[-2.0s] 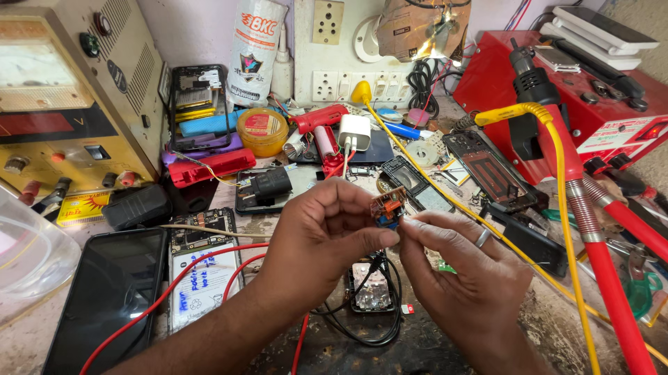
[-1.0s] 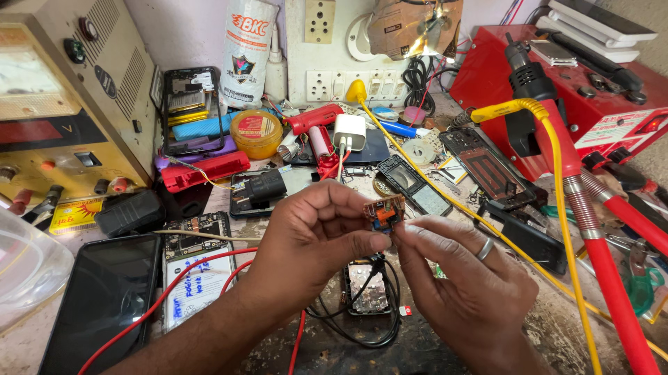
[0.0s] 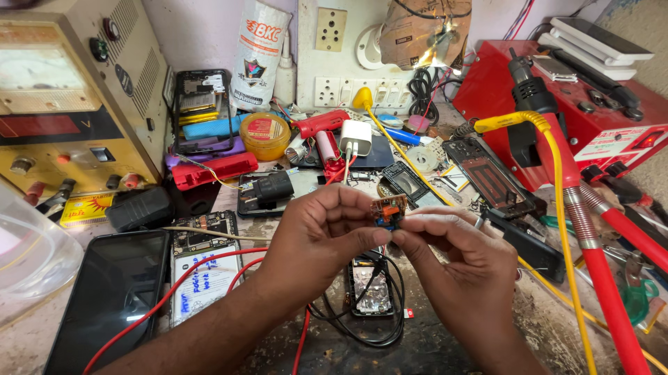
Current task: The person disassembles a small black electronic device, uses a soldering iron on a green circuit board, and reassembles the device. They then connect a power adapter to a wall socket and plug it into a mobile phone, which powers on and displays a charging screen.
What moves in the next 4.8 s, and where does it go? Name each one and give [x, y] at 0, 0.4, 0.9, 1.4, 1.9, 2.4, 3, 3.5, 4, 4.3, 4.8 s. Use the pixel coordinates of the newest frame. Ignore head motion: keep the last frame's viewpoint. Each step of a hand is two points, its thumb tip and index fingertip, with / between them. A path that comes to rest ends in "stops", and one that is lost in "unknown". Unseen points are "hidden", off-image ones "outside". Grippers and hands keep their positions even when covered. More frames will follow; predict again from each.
small green circuit board with orange transformer: [389, 210] [390, 213] [390, 213] [387, 205] [386, 226] [403, 223] [386, 230] [370, 233] [387, 230] [386, 240] [387, 242]
left hand: [380, 236]/[376, 211] [382, 237]/[379, 212] [385, 239]/[382, 212] [380, 228]/[378, 181] [371, 220]/[377, 203] [380, 252]/[402, 212] [385, 247]/[384, 221] [374, 252]/[373, 232] [381, 251]/[375, 231] [387, 265]/[373, 247] [387, 262]/[374, 251]
right hand: [404, 237]/[406, 223] [402, 239]/[410, 222] [403, 239]/[407, 213] [400, 237]/[396, 216] [393, 248]/[389, 215] [418, 231]/[418, 215] [399, 232]/[396, 216] [386, 247]/[378, 223] [394, 239]/[388, 217] [400, 239]/[378, 220] [399, 240]/[375, 222]

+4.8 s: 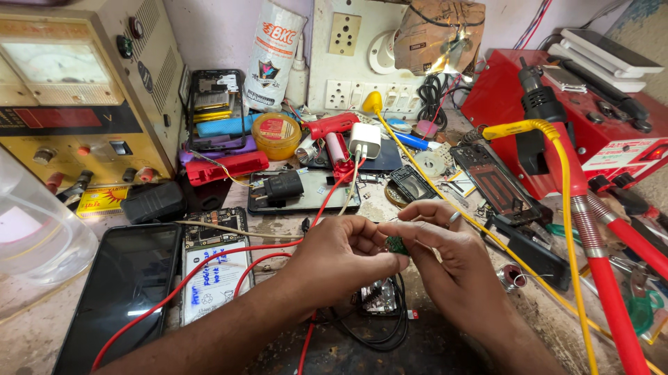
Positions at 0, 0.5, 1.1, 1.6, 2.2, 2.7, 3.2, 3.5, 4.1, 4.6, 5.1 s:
small green circuit board with orange transformer: [396, 245] [391, 239] [391, 243] [393, 237] [393, 236] [391, 232] [395, 232] [396, 238] [392, 232] stops
yellow soldering iron: [498, 130] [498, 130] [498, 130] [498, 130] [498, 130] [498, 130] [498, 130] [498, 130] [498, 130] [499, 125] [478, 175]
left hand: [395, 265]/[382, 254] [393, 256]/[383, 247] [377, 252]/[381, 250] [394, 254]/[383, 252] [391, 251]/[384, 244] [390, 250]/[376, 214] [396, 245]/[384, 211] [403, 260]/[397, 222] [393, 252]/[387, 222] stops
right hand: [407, 243]/[385, 225] [399, 238]/[394, 218] [397, 240]/[392, 219] [400, 238]/[396, 215] [402, 236]/[397, 217] [403, 233]/[400, 215] [407, 232]/[405, 215] [406, 233]/[404, 215] [492, 169]/[534, 153] [486, 124]/[502, 119] [488, 170]/[482, 165]

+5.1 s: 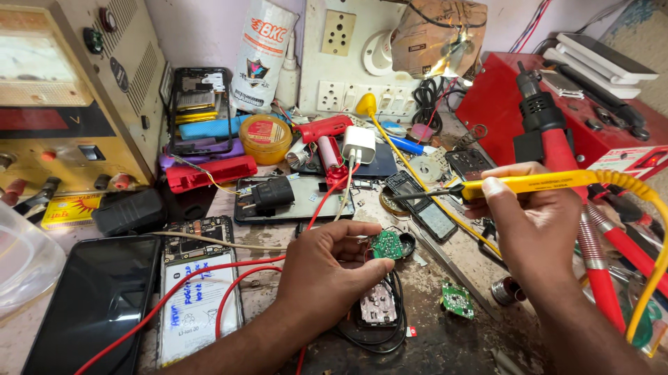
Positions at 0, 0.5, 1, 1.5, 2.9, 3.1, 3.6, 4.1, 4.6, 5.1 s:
yellow soldering iron: [482, 189] [469, 189] [565, 214] [511, 223] [609, 336] [605, 334] [602, 334] [515, 295] [509, 284] [509, 271]
small solder wire spool: [507, 291] [507, 291] [507, 291] [461, 278] [421, 272] stops
right hand: [489, 180]/[482, 175] [479, 181]/[473, 176] [548, 239]/[545, 224] [455, 280]/[480, 229] [642, 352]/[628, 346] [640, 351]/[624, 345] [639, 349]/[623, 344] [551, 289]/[545, 288] [548, 282]/[534, 278] [540, 262]/[526, 254]

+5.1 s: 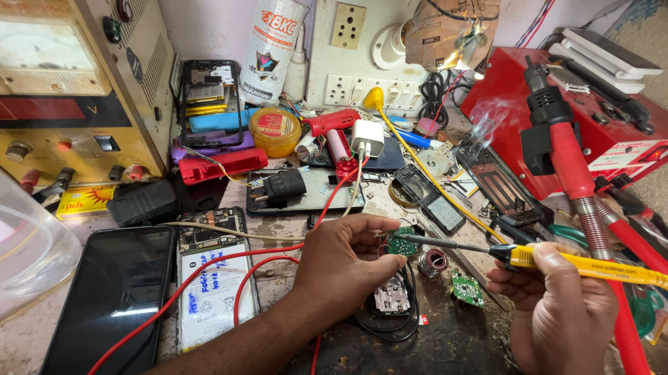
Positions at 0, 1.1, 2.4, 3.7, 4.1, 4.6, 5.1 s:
yellow soldering iron: [525, 256] [516, 250] [520, 252] [523, 253] [521, 252] [563, 260] [610, 300]
right hand: [550, 252]/[535, 244] [542, 239]/[523, 246] [557, 242]/[525, 253] [564, 243]/[527, 253] [558, 243]/[524, 252] [600, 259]/[564, 263] [647, 297]/[614, 292]

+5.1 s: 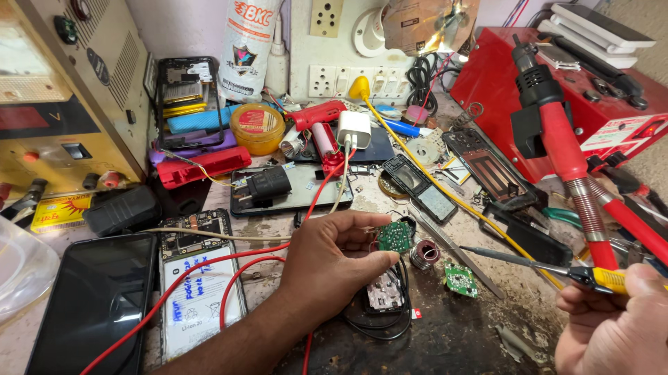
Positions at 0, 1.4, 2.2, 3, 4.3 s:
yellow soldering iron: [607, 280] [519, 248] [516, 251] [547, 281] [474, 347]
right hand: [644, 275]/[611, 272] [551, 237]/[522, 242] [548, 242]/[524, 242] [593, 286]/[567, 291] [493, 367]/[491, 332]

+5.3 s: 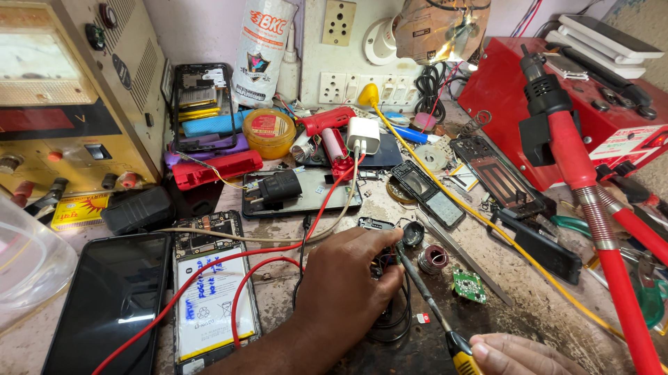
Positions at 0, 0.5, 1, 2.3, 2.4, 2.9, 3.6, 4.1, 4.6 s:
small green circuit board with orange transformer: [398, 251] [397, 250] [398, 250] [418, 242] [421, 243] [422, 245] [426, 250] [421, 247] [417, 245]
yellow soldering iron: [464, 360] [462, 362] [461, 360] [575, 304] [573, 303] [564, 297] [574, 293] [633, 321] [634, 324]
left hand: [400, 271]/[398, 235] [400, 272]/[397, 235] [401, 270]/[397, 233] [414, 268]/[412, 224] [415, 271]/[415, 227] [418, 274]/[417, 228] [422, 280]/[420, 232] [418, 272]/[416, 230] [416, 271]/[414, 226]
right hand: [489, 372]/[482, 346] [482, 372]/[479, 345] [483, 372]/[479, 344] [628, 315]/[597, 307] [623, 309]/[591, 303] [616, 299]/[584, 304] [615, 288]/[575, 292] [631, 303]/[600, 304] [608, 312]/[598, 334]

